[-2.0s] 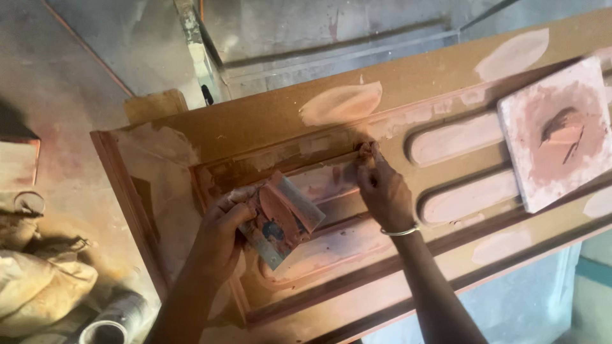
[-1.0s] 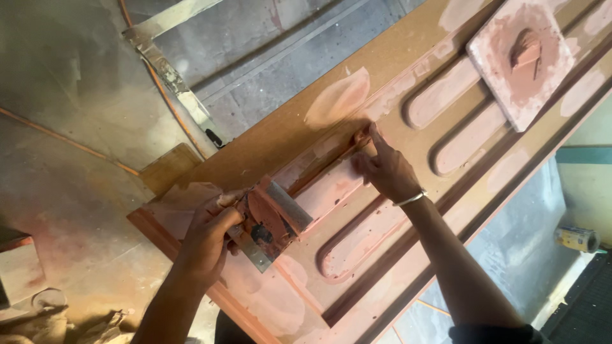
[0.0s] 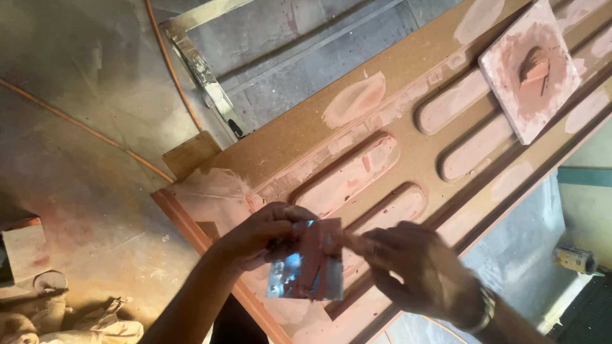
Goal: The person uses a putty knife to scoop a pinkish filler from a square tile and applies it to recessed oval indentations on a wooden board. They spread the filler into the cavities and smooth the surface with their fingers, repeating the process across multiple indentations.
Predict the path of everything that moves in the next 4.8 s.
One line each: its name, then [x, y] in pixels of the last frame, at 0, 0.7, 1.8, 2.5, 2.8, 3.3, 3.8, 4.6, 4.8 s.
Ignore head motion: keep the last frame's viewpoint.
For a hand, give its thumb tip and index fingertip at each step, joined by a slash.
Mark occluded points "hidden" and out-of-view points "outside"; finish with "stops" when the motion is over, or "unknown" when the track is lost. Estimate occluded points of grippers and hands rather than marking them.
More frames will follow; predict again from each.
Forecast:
flat metal putty knife: [306, 259] [283, 224] [271, 244] [271, 276] [260, 281] [288, 294] [258, 281] [366, 202] [380, 194]
left hand: [294, 232]/[316, 228] [258, 203]/[271, 190] [248, 227]/[265, 218] [242, 259]/[261, 241] [231, 269]/[250, 250] [268, 271]/[287, 262] [239, 262]/[262, 246] [341, 192]/[347, 180] [357, 184]/[362, 171]
right hand: [368, 254]/[338, 228] [355, 214]/[357, 201] [307, 247]/[308, 213] [317, 245]/[327, 197] [332, 253]/[317, 222] [331, 328]/[302, 303] [348, 268]/[319, 249] [424, 148]/[401, 139] [444, 121]/[418, 116]

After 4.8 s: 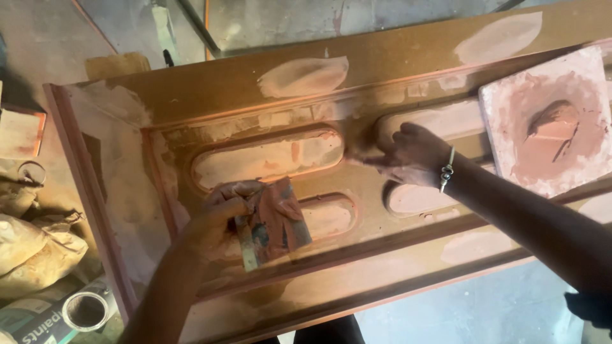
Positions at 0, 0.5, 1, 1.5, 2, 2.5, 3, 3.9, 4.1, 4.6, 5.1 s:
flat metal putty knife: [273, 224] [331, 231] [379, 200] [380, 199] [389, 162] [337, 174] [323, 187] [311, 214] [293, 221] [245, 237] [208, 244]
left hand: [249, 204]/[262, 193] [312, 210]/[340, 196] [360, 194]/[386, 182] [360, 175]/[377, 169] [359, 152]/[369, 151] [314, 168]/[336, 151] [299, 177]/[315, 161] [285, 195]/[297, 182] [268, 202]/[282, 190] [220, 213]/[234, 198] [175, 237]/[193, 216]
right hand: [383, 171]/[354, 156] [403, 240]/[379, 231] [451, 156]/[415, 176] [467, 163]/[417, 163] [456, 164]/[439, 137] [403, 154]/[386, 122] [378, 144]/[356, 111] [367, 149]/[394, 107] [347, 142]/[367, 104] [313, 190]/[278, 170] [241, 191]/[220, 170]

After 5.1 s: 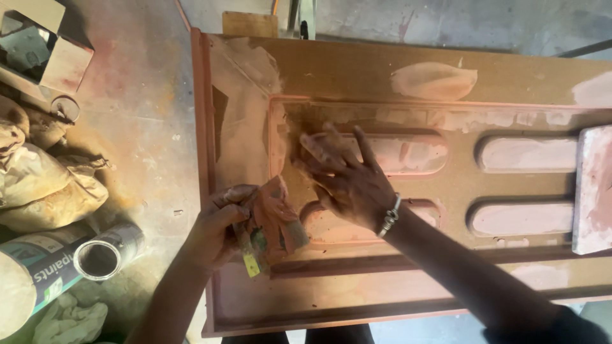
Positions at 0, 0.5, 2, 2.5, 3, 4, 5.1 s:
flat metal putty knife: [271, 227] [257, 239] outside outside outside outside outside
square tile with pink filler: [597, 189] [597, 189] [597, 189] [597, 189] [597, 189] [597, 189] [571, 150]
left hand: [242, 214]/[261, 197] [235, 216]/[255, 203] outside outside outside outside [538, 201]/[519, 186]
right hand: [315, 184]/[301, 160] [350, 212]/[364, 172] outside outside outside outside outside

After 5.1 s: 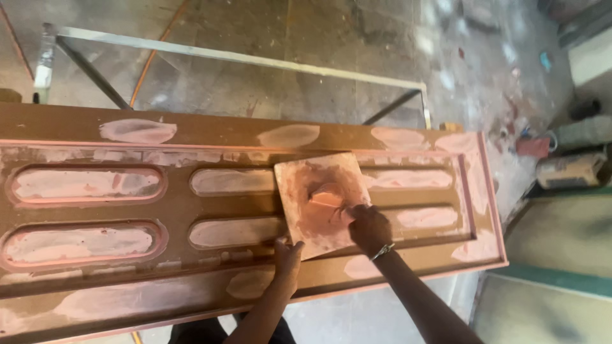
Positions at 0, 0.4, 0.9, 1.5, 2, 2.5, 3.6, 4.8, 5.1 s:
flat metal putty knife: [350, 212] [324, 225] [180, 222] [78, 223] outside [28, 279] [22, 264] [217, 255] [194, 260]
square tile with pink filler: [323, 204] [313, 200] [181, 207] [55, 254] [60, 243] [1, 246] stops
left hand: [305, 241]/[299, 231] [304, 241]/[304, 237] [183, 266]/[188, 252] [77, 314]/[83, 298] [82, 295]/[73, 295] outside outside [194, 276]/[195, 258] [176, 283]/[175, 270]
right hand: [358, 225]/[350, 217] [328, 231]/[322, 223] [184, 234]/[168, 225] [80, 216]/[77, 211] [6, 281]/outside [34, 296]/[21, 288] [34, 270]/[23, 259] [240, 229]/[198, 242] [244, 248]/[215, 263]

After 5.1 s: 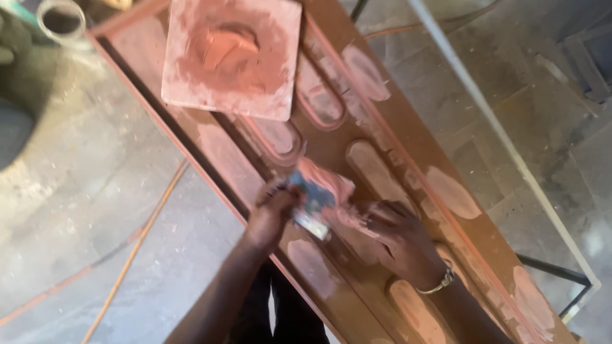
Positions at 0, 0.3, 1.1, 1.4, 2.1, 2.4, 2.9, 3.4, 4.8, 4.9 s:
flat metal putty knife: [319, 198] [271, 202] [255, 204] [271, 217] [292, 229] [350, 264] [341, 253] [316, 265] [290, 265] [292, 266]
left hand: [292, 197]/[302, 189] [248, 204]/[254, 192] [229, 207]/[238, 195] [246, 221]/[254, 212] [269, 236]/[276, 225] [329, 257]/[338, 235] [327, 248]/[333, 228] [296, 263]/[303, 244] [269, 270]/[277, 246] [269, 268]/[277, 246]
right hand: [371, 232]/[348, 216] [325, 204]/[321, 186] [323, 203]/[313, 184] [337, 196]/[324, 183] [364, 195]/[332, 185] [379, 255]/[348, 226] [388, 261]/[361, 248] [370, 192]/[341, 185] [359, 184]/[348, 176] [354, 184]/[337, 174]

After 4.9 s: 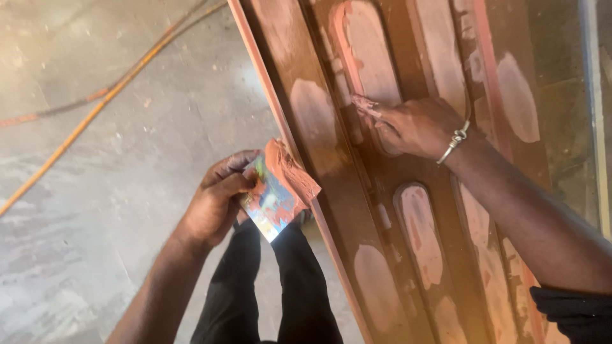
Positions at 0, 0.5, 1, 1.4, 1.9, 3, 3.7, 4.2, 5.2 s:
flat metal putty knife: [278, 189] [300, 203] [356, 256] [334, 260] [316, 169] [283, 144] [264, 147] [276, 117] [303, 79]
left hand: [249, 181]/[268, 159] [280, 191]/[296, 176] [345, 236]/[370, 222] [331, 235]/[357, 234] [307, 144]/[322, 143] [283, 117]/[303, 126] [285, 134]/[296, 155] [293, 92]/[308, 118] [318, 57]/[323, 83]
right hand: [385, 126]/[369, 107] [399, 170]/[375, 159] [429, 282]/[419, 250] [384, 288]/[382, 261] [360, 217]/[375, 190] [318, 219]/[349, 203] [313, 234]/[334, 171] [316, 162]/[364, 122] [333, 164]/[347, 187]

